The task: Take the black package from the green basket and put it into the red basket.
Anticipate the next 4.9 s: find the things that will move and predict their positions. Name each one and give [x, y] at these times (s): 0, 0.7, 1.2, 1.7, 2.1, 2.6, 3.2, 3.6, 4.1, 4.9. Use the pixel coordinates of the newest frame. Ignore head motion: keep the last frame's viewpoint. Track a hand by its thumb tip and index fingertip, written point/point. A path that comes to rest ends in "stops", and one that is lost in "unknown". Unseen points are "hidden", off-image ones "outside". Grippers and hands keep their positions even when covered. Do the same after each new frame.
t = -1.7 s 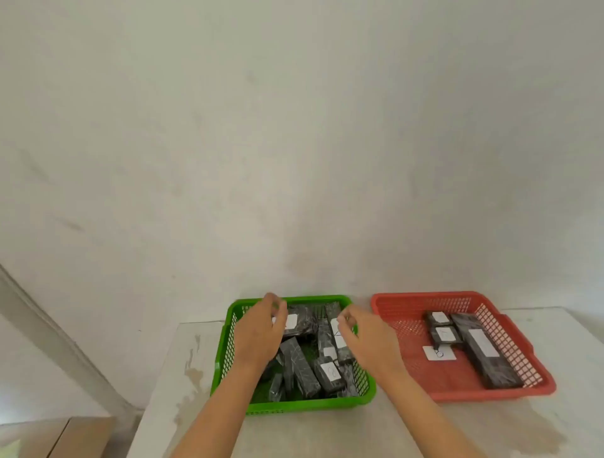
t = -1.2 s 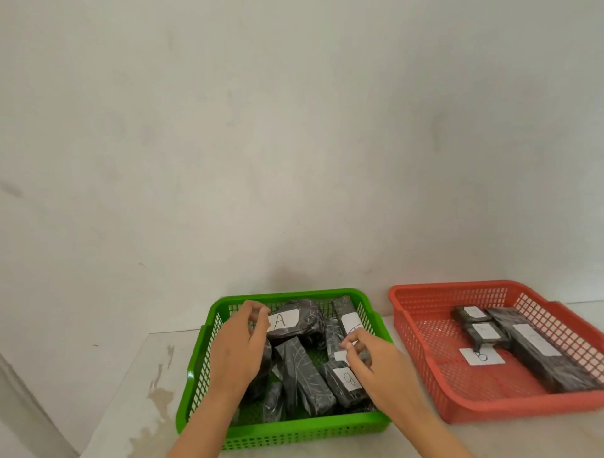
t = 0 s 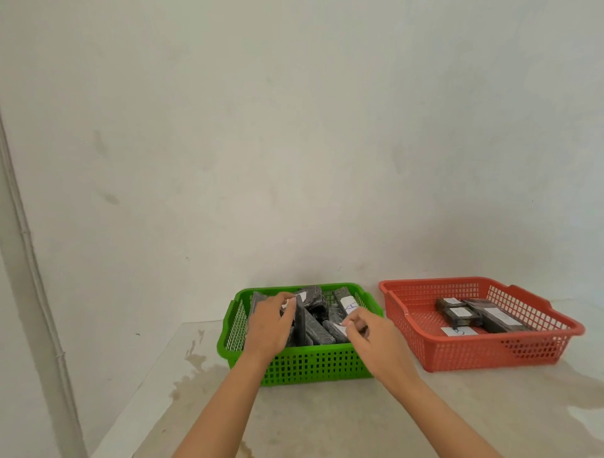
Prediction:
bulky crumpled black package labeled A: [309, 297] [304, 289] [287, 276] [264, 280] [263, 281] [294, 289] [292, 299] stops
long flat black package labeled B: [299, 324] [299, 324] [299, 324] [324, 295] [326, 289] [348, 286] [370, 293] [429, 293] [478, 318] [481, 340]
left hand: [294, 297]/[297, 296] [294, 311]/[300, 307] [282, 270]/[286, 279] [258, 281]/[253, 287] [256, 281]/[251, 287] [284, 281]/[261, 285] [369, 282]/[350, 278] [424, 296]/[415, 285] [477, 320]/[451, 314] [470, 327]/[450, 319]
right hand: [348, 322]/[347, 330] [316, 282]/[329, 277] [310, 274]/[319, 274] [345, 277]/[346, 273] [339, 297]/[341, 286] [359, 297]/[364, 283] [397, 300]/[398, 284] [458, 296]/[464, 289] [505, 300]/[507, 300] [502, 309]/[502, 324]

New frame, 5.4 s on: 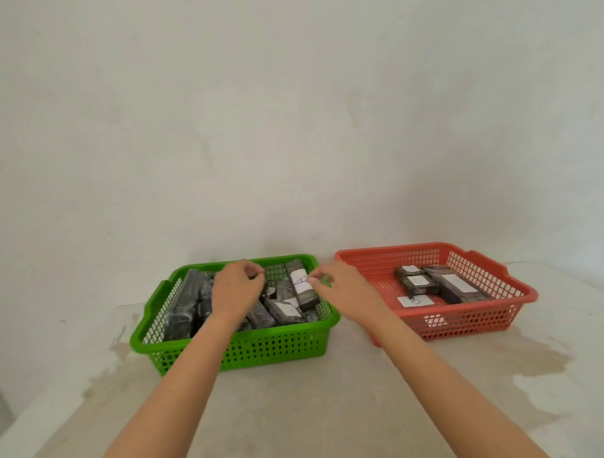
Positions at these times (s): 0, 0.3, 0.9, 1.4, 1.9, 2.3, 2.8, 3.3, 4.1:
small square black package labeled B: [285, 312] [276, 307] [270, 300] [272, 299] [286, 297] [279, 275] [270, 271] [302, 270] [416, 278]
square black package with green A: [261, 315] [261, 315] [259, 313] [257, 311] [254, 299] [251, 303] [245, 304] stops
left hand: [260, 273]/[263, 272] [245, 294]/[244, 287] [262, 288]/[251, 302] [254, 288]/[224, 306] [262, 282]/[237, 282] [245, 271]/[228, 281] [253, 261]/[256, 287] [289, 267]/[298, 274] [409, 275]/[398, 272]
right hand: [309, 280]/[308, 279] [258, 314]/[259, 299] [274, 272]/[267, 272] [260, 307]/[268, 290] [287, 285]/[285, 279] [278, 283]/[276, 263] [282, 292]/[279, 271] [314, 267]/[323, 260] [453, 278]/[454, 281]

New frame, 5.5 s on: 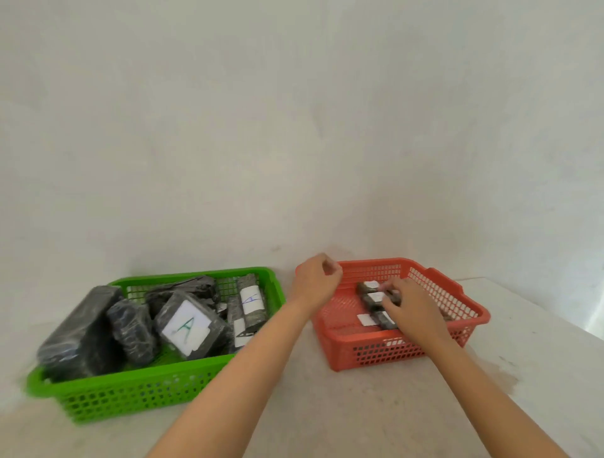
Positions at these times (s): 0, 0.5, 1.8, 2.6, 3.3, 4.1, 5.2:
wrinkled black package labeled B: [133, 330] [133, 330] [198, 279] [179, 284] [220, 294] [308, 296] [366, 314]
square black package with green A: [189, 327] [179, 327] [206, 327] stops
large wide black package labeled A: [80, 334] [54, 346] [121, 321] stops
left hand: [337, 270]/[337, 271] [140, 310]/[108, 285] [111, 293]/[112, 294] [173, 280]/[178, 292] [212, 294]/[229, 300] [313, 288]/[313, 283] [369, 309]/[346, 311]
right hand: [383, 297]/[379, 291] [193, 325]/[199, 306] [206, 294]/[215, 289] [184, 296]/[196, 292] [226, 297]/[224, 298] [321, 293]/[312, 309] [393, 306]/[392, 315]

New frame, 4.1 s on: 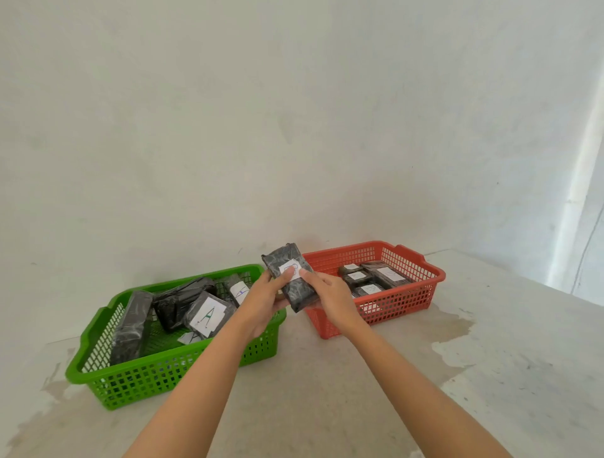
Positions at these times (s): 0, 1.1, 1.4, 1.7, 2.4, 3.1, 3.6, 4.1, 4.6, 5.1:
wrinkled black package labeled B: [292, 276] [346, 291] [346, 291] [341, 289] stops
small slim black package labeled B: hidden hidden hidden hidden hidden [196, 303] [179, 299] [193, 301] [262, 268] [306, 259]
left hand: [294, 268]/[294, 265] [348, 285]/[329, 291] [342, 286]/[330, 291] [310, 254]/[309, 251] [164, 311]/[176, 305] [160, 295]/[168, 300] [162, 292]/[167, 290] [177, 276]/[186, 283] [249, 274]/[247, 274] [290, 247]/[287, 251]
right hand: [301, 271]/[296, 286] [367, 280]/[368, 288] [364, 280]/[369, 289] [357, 272]/[348, 271] [188, 337]/[193, 341] [190, 301]/[199, 305] [201, 283]/[198, 296] [199, 280]/[191, 290] [260, 271]/[258, 268] [305, 254]/[310, 262]

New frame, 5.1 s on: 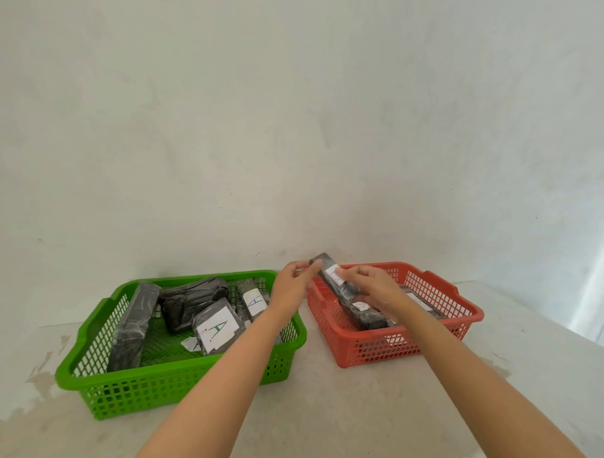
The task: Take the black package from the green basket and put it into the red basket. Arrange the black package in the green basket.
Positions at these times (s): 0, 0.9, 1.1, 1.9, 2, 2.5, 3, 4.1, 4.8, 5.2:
small slim black package labeled B: [334, 277] [347, 292] [350, 295] [342, 296] stops
large wide black package labeled A: [134, 326] [134, 326] [134, 326] [134, 326] [134, 326] [137, 317] [141, 308] [157, 294] [159, 313] [160, 315]
narrow black package with blue A: [253, 300] [253, 300] [253, 300] [253, 300] [253, 300] [253, 300] [247, 293] [235, 300] [234, 306] [257, 335]
long wrapped black package labeled A: [254, 330] [254, 330] [254, 330] [254, 330] [254, 330] [254, 330] [254, 330] [254, 330] [254, 330] [258, 310]
left hand: [319, 261]/[314, 264] [331, 289]/[331, 291] [334, 294]/[337, 293] [354, 273]/[356, 273] [346, 262]/[350, 262] [178, 290]/[180, 283] [151, 325]/[136, 298] [163, 315]/[148, 284] [187, 331]/[181, 308] [185, 329]/[181, 310]
right hand: [335, 271]/[338, 280] [350, 291]/[347, 285] [361, 289]/[355, 287] [387, 280]/[369, 283] [378, 273]/[361, 275] [236, 310]/[267, 314] [255, 306]/[263, 293] [208, 331]/[241, 326] [242, 299]/[257, 314] [245, 330]/[266, 294]

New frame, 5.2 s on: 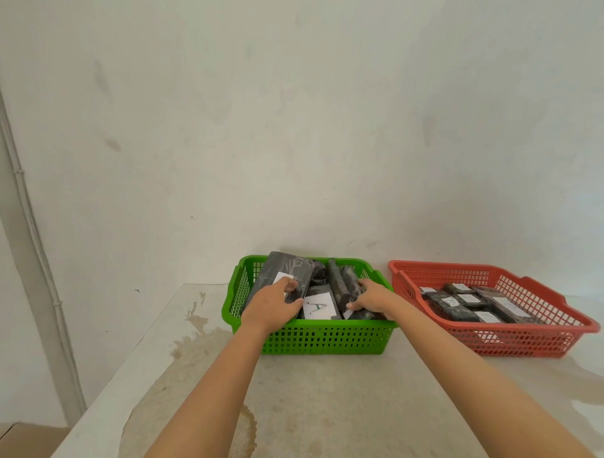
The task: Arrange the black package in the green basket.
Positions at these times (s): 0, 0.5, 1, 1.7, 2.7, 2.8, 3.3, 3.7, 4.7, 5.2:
bulky crumpled black package labeled A: [318, 272] [318, 272] [318, 272] [318, 272] [318, 272] [293, 275] [296, 271] [296, 271] [288, 260] [286, 263]
large wide black package labeled A: [281, 283] [282, 283] [274, 286] [314, 263] [354, 283] [354, 283] [347, 281] [334, 278] [329, 265] [324, 263]
narrow black package with blue A: [337, 283] [337, 283] [337, 283] [337, 283] [337, 283] [337, 283] [337, 283] [337, 283] [337, 283] [355, 302]
long wrapped black package labeled A: [356, 291] [353, 263] [334, 268] [262, 272] [262, 278] [262, 283] [262, 291] [259, 299] stops
left hand: [303, 296]/[297, 282] [296, 282]/[297, 287] [330, 263]/[334, 274] [251, 262]/[253, 277] [284, 316]/[268, 279] [284, 317]/[267, 287] [283, 309]/[267, 290] [286, 279]/[273, 269] [333, 280]/[317, 252] [304, 283]/[307, 250]
right hand: [346, 306]/[361, 279] [356, 259]/[368, 248] [346, 257]/[346, 259] [321, 257]/[335, 256] [303, 276]/[306, 269] [316, 271]/[314, 274] [322, 283]/[348, 259] [326, 256]/[326, 252] [348, 273]/[334, 264] [359, 307]/[365, 306]

